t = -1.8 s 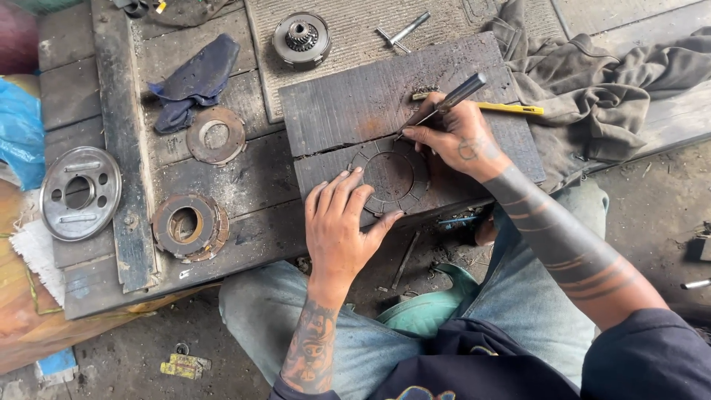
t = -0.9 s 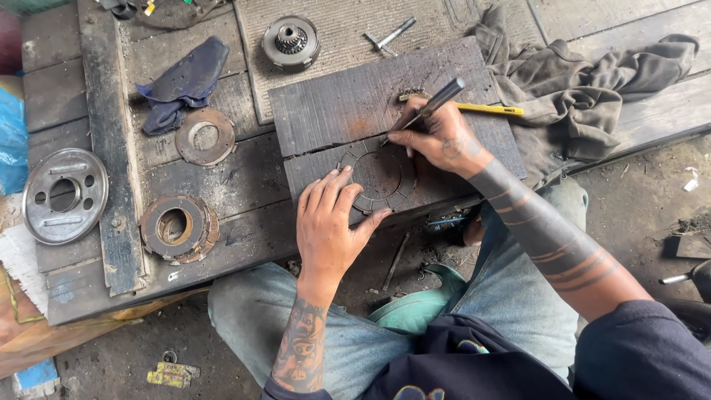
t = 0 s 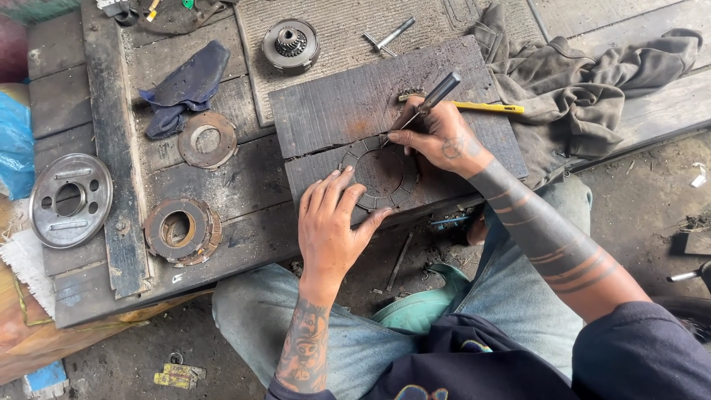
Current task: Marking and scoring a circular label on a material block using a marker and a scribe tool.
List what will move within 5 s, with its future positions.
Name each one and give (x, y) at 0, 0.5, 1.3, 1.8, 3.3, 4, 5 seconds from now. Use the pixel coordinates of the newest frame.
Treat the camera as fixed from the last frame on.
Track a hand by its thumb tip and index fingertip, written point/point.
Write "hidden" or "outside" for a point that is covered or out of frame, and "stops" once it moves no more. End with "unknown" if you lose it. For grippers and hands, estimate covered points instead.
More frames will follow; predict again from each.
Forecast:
dark-handled metal scribe tool: (428, 102) (439, 91) (435, 104) (427, 111) (440, 117) (448, 100) (445, 105)
right hand: (389, 136)/(395, 130) (396, 116)/(400, 112) (397, 130)/(403, 125) (391, 143)/(400, 135) (408, 140)/(417, 138) (410, 132)/(423, 129) (412, 130)/(421, 126)

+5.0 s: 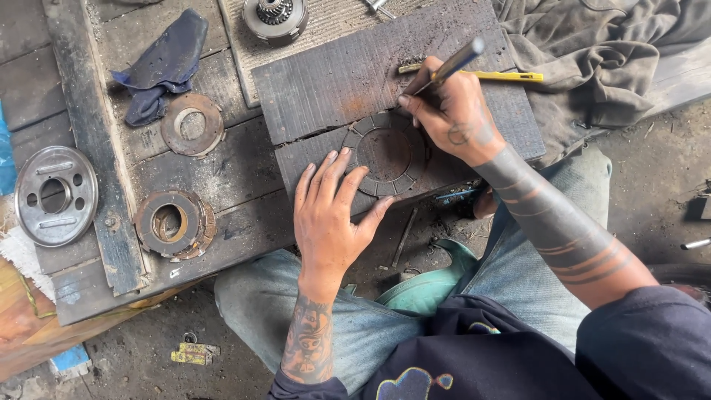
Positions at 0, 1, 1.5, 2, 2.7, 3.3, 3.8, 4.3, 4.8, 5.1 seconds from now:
dark-handled metal scribe tool: (444, 72) (438, 85) (431, 96) (432, 88) (426, 94) (449, 72) (443, 79) (436, 95) (435, 99) (432, 103)
dark grooved clutch ring: (384, 154) (374, 156) stops
left hand: (390, 198)/(364, 169) (386, 194)/(350, 154) (387, 194)/(350, 157) (387, 195)/(349, 157) (387, 196)/(349, 159) (369, 203)/(355, 167) stops
right hand: (409, 104)/(419, 99) (401, 118)/(412, 112) (391, 122)/(399, 117) (396, 115)/(403, 107) (392, 114)/(398, 108) (408, 109)/(420, 105) (406, 114)/(417, 108) (396, 118)/(403, 112) stops

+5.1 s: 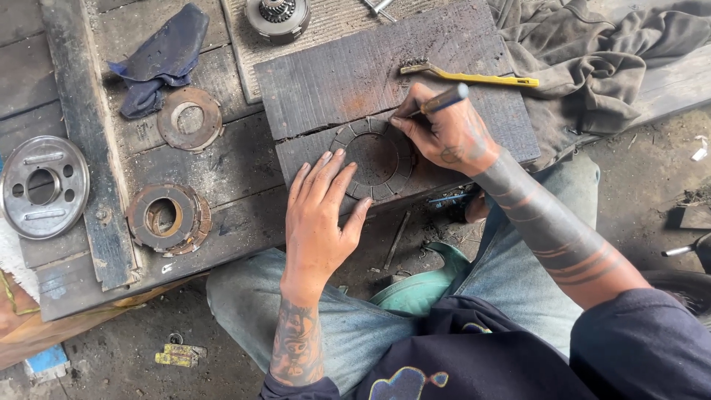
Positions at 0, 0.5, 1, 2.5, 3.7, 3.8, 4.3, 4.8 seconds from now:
dark-handled metal scribe tool: (433, 104) (433, 110) (477, 68) (457, 103) (453, 124) stops
dark grooved clutch ring: (372, 159) (373, 160) (374, 161) (372, 138) stops
left hand: (371, 197)/(356, 165) (371, 198)/(357, 166) (371, 203)/(359, 171) (391, 179)/(344, 130) stops
right hand: (397, 120)/(404, 116) (394, 131)/(404, 126) (427, 83)/(437, 78) (414, 112)/(416, 106) (410, 120)/(413, 116) stops

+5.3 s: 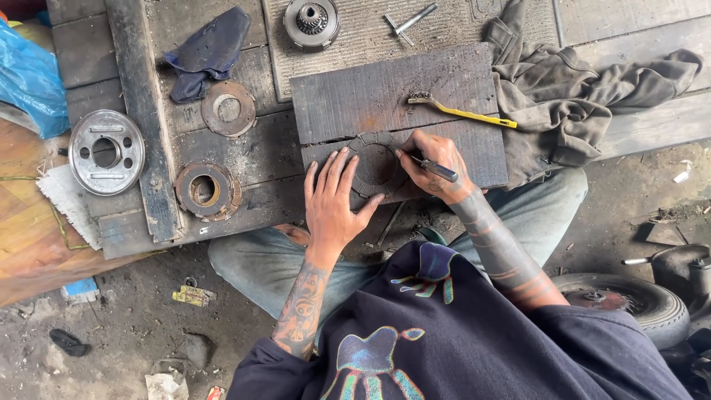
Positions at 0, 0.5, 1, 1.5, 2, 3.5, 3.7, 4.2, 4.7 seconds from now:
dark-handled metal scribe tool: (430, 167) (433, 169) (433, 163) (430, 158) (451, 150) (432, 162) (431, 161) (429, 164) (435, 171)
left hand: (385, 193)/(358, 157) (386, 193)/(358, 157) (385, 193)/(359, 158) (385, 191)/(363, 161) (390, 190)/(357, 162) (390, 187)/(357, 144) stops
right hand: (401, 152)/(407, 152) (404, 152)/(410, 154) (405, 149)/(409, 150) (406, 144)/(411, 144) (419, 132)/(422, 133) (408, 144)/(414, 144) stops

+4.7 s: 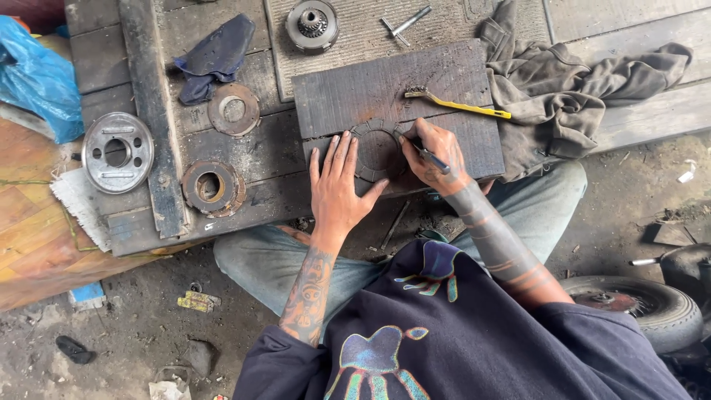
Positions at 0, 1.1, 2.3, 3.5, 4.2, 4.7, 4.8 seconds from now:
dark-handled metal scribe tool: (427, 154) (566, 144) (544, 78) (552, 102) stops
dark grooved clutch ring: (377, 150) (356, 158) (346, 179) (348, 169) stops
yellow-handled wire brush: (458, 107) (458, 107) (458, 107) (402, 131) (445, 92) (444, 98) (412, 157)
left hand: (388, 182)/(356, 140) (396, 217)/(381, 175) (343, 210)/(334, 189) (367, 197)/(328, 164) stops
right hand: (404, 137)/(410, 140) (539, 113)/(546, 106) (565, 73)/(565, 72) (390, 137)/(394, 134) (440, 99)/(446, 90) (439, 102)/(445, 94) (401, 161)/(406, 157)

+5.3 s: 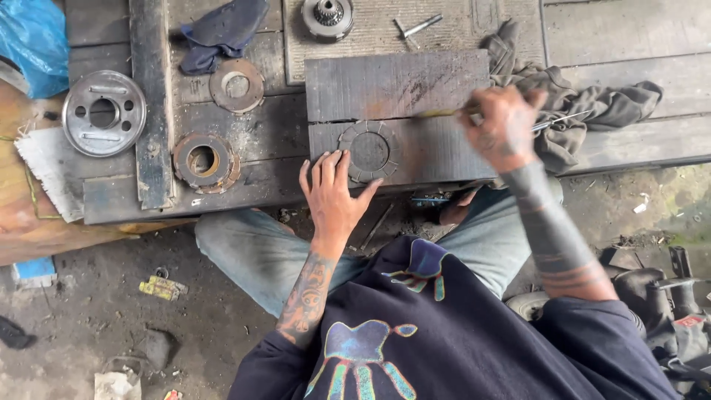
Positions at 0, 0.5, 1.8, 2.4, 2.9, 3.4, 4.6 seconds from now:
dark grooved clutch ring: (369, 151) (370, 149) (380, 150) (382, 154) (383, 157) (388, 153) (383, 149)
yellow-handled wire brush: (467, 112) (474, 106) (431, 166) (428, 169) (421, 173) (415, 158) (429, 179)
left hand: (383, 181)/(348, 153) (376, 179)/(350, 156) (400, 177)/(394, 139) (401, 180)/(395, 140) (401, 185)/(397, 146) (407, 181)/(403, 141) (395, 186)/(398, 135)
right hand: (463, 119)/(468, 112) (480, 105)/(482, 104) (435, 169)/(419, 145) (437, 185)/(418, 147) (430, 188)/(417, 150) (430, 175)/(420, 134) (442, 184)/(431, 162)

